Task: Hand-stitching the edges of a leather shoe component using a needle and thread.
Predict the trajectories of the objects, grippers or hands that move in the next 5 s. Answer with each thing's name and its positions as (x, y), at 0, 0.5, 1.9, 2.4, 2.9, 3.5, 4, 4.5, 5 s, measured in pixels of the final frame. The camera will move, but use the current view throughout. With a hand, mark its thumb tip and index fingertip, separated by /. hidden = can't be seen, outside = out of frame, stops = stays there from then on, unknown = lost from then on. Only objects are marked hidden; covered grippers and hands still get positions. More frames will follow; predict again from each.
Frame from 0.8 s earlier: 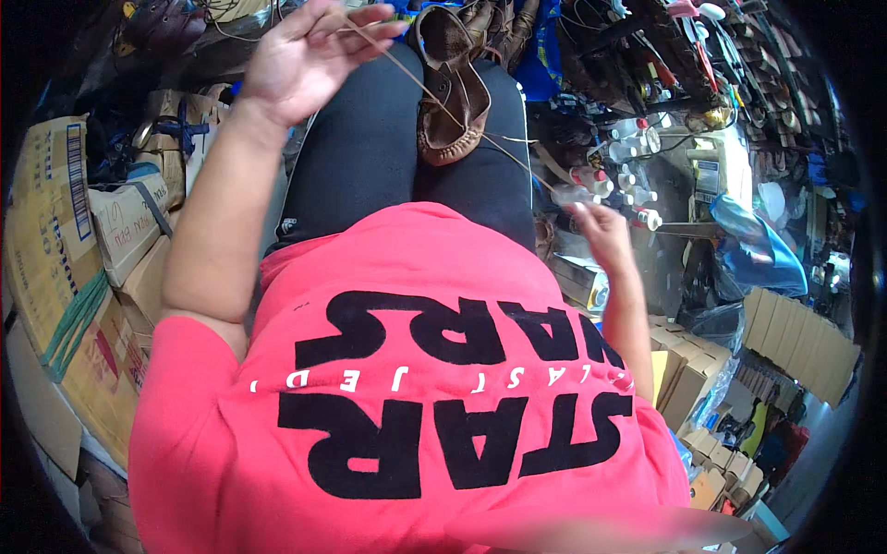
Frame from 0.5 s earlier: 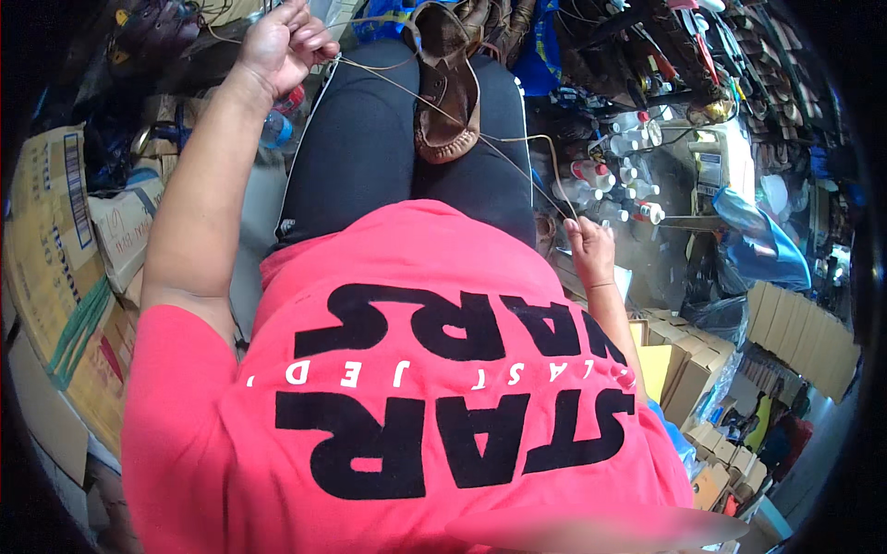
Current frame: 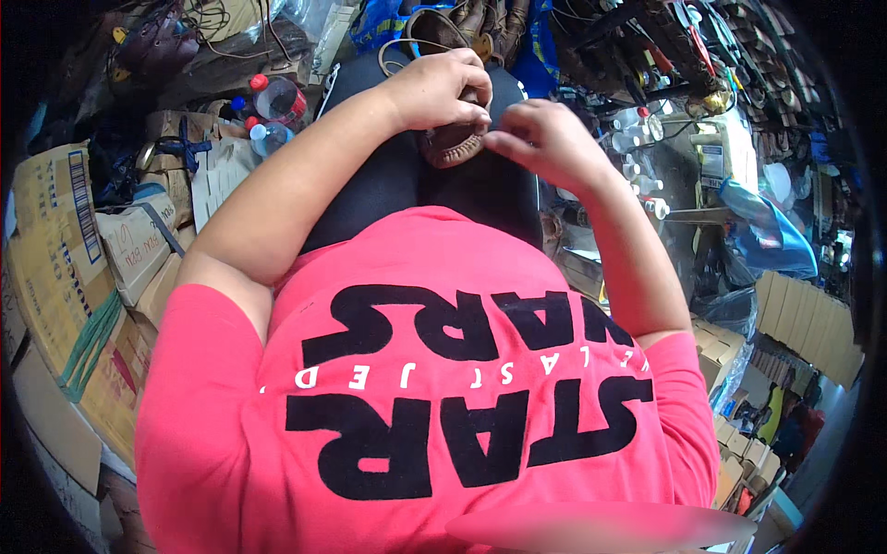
tan stitching thread: (402, 47) (424, 46) (474, 83) (482, 79) (485, 83) (483, 87) stops
left hand: (476, 116)/(479, 100) (492, 129)/(476, 109) (473, 127)/(488, 122) (467, 129)/(488, 123) (474, 126)/(483, 123) (465, 129)/(483, 129) stops
right hand: (498, 139)/(508, 132) (513, 170)/(536, 177) (512, 146)/(501, 134) (513, 145)/(498, 136) (510, 148)/(495, 136) (515, 155)/(498, 140) (510, 155)/(495, 141) (505, 162)/(495, 145) (511, 153)/(498, 140)

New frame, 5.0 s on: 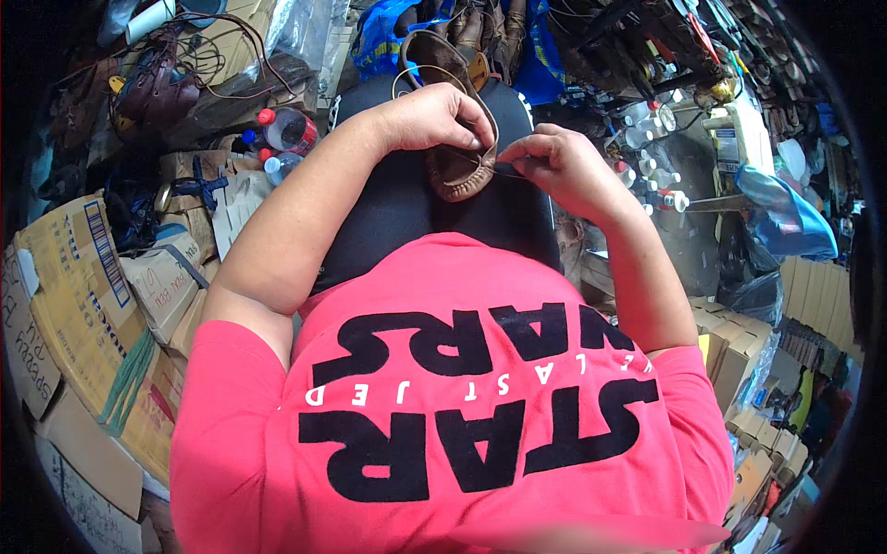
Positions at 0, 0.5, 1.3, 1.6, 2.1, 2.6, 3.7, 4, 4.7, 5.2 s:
tan stitching thread: (485, 108) (488, 108) (440, 117) (440, 117) (445, 115) (445, 115) (442, 99) (441, 108) (448, 102) (461, 124)
left hand: (473, 149)/(487, 146) (472, 151)/(492, 146) (426, 170)/(438, 163) (426, 173)/(433, 166) (432, 161)/(450, 155) (434, 156)/(451, 151) (446, 151)/(455, 149) (435, 154)/(448, 150) (464, 163)/(460, 149) (441, 159)/(436, 152)
right hand: (521, 169)/(507, 158) (521, 165)/(503, 154) (522, 181)/(503, 165) (508, 169)/(495, 159) (528, 160)/(503, 154) (521, 158)/(497, 152) (514, 165)/(492, 153) (515, 168)/(495, 153) (499, 163)/(491, 152) (513, 154)/(516, 152)

